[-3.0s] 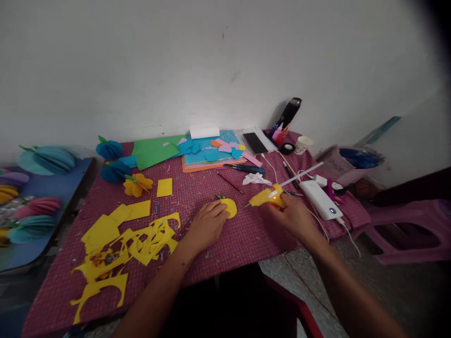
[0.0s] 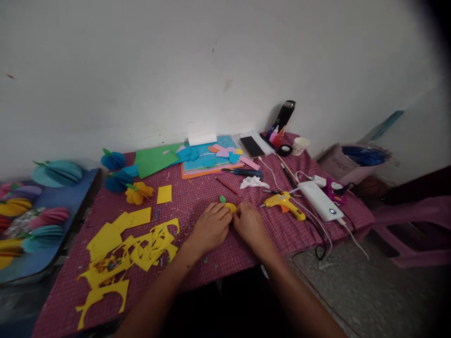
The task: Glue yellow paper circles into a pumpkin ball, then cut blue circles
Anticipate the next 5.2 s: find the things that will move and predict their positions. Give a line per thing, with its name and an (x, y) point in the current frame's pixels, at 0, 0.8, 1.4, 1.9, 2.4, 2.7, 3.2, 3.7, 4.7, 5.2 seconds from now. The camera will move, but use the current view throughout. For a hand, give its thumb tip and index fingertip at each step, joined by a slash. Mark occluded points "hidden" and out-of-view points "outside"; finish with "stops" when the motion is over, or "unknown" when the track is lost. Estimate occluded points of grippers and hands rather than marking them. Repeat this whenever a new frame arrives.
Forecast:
left hand: (229, 225)/(235, 219) (231, 224)/(236, 219) (222, 223)/(231, 212) (214, 218)/(219, 210) (212, 219)/(221, 209) (213, 219)/(222, 209) (216, 224)/(224, 218) (214, 220)/(220, 210) (221, 217)/(218, 212) (218, 217)/(219, 211)
right hand: (239, 212)/(237, 214) (242, 219)/(235, 210) (242, 218)/(236, 207) (233, 222)/(228, 215) (230, 223)/(228, 217) (232, 216)/(231, 219) (232, 219)/(232, 223) (231, 213)/(233, 218) stops

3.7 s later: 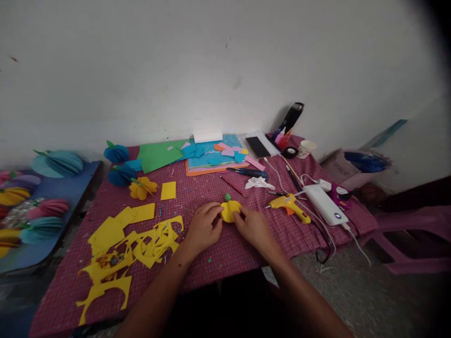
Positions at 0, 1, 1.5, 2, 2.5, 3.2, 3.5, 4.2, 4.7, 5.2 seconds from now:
left hand: (219, 219)/(226, 209) (227, 216)/(223, 210) (223, 216)/(224, 210) (227, 216)/(223, 221) (222, 211)/(219, 219) (228, 217)/(226, 218) (229, 218)/(229, 216) (233, 221)/(231, 219) (232, 223)/(231, 217) (227, 220)/(230, 213)

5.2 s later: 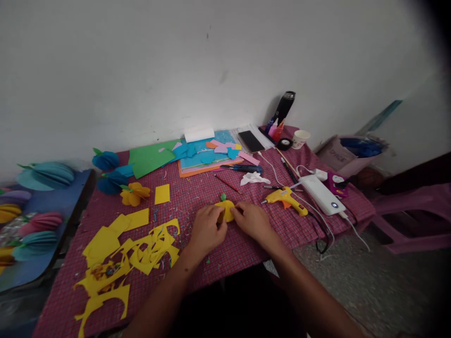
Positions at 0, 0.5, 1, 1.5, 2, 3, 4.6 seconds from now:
yellow hot glue gun: (285, 196) (285, 196) (285, 196) (285, 196) (285, 196) (286, 195) (252, 197)
left hand: (223, 220)/(226, 212) (226, 219)/(228, 206) (227, 218)/(230, 206) (225, 215)/(226, 199) (230, 223)/(233, 218) stops
right hand: (234, 209)/(236, 213) (235, 209)/(237, 213) (236, 209)/(237, 212) (235, 209)/(239, 211) (236, 208)/(238, 210) (292, 206)/(296, 198) (260, 204)/(258, 196)

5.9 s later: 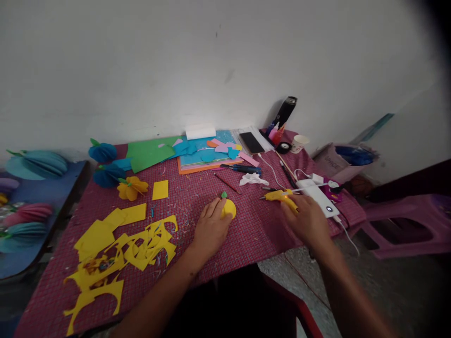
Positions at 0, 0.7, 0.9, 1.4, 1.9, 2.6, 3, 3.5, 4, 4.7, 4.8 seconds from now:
left hand: (227, 221)/(232, 217) (213, 213)/(215, 208) (213, 212)/(215, 207) (213, 210)/(215, 204) (212, 210)/(215, 202) (210, 205)/(210, 202) (214, 208)/(213, 203) (215, 209)/(220, 210) (217, 206)/(222, 208) (209, 213)/(212, 209) (211, 215)/(214, 210)

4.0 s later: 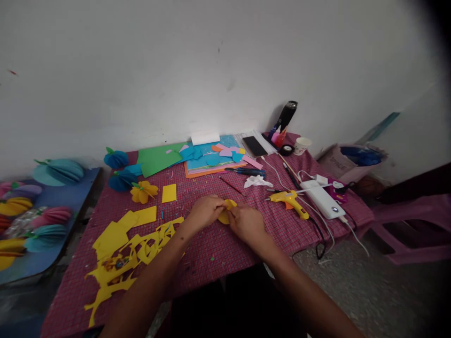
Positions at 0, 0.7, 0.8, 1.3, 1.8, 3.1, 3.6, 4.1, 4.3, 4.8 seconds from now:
left hand: (223, 207)/(228, 210) (216, 214)/(218, 210) (218, 216)/(220, 211) (222, 210)/(225, 211) (223, 209)/(226, 209) (216, 212)/(219, 206) (217, 210)/(219, 205) (221, 207)/(222, 204) (222, 210)/(223, 205) (219, 213)/(223, 209)

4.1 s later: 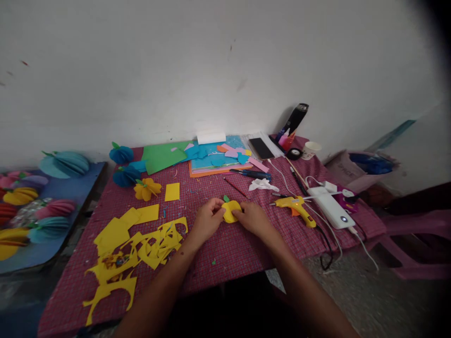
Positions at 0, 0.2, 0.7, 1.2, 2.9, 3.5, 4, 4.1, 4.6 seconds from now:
yellow hot glue gun: (296, 205) (296, 205) (296, 205) (296, 205) (296, 200) (266, 198) (258, 198) (258, 197) (262, 201)
left hand: (224, 210)/(226, 206) (226, 212)/(226, 207) (222, 215)/(227, 212) (234, 219)/(233, 218) (237, 217)/(234, 220) stops
right hand: (235, 210)/(237, 214) (235, 210)/(238, 214) (236, 210)/(239, 212) (241, 210)/(241, 214) (295, 211)/(298, 211) (268, 207)/(273, 202) (263, 205)/(265, 201) (263, 205)/(265, 200) (267, 210)/(269, 205)

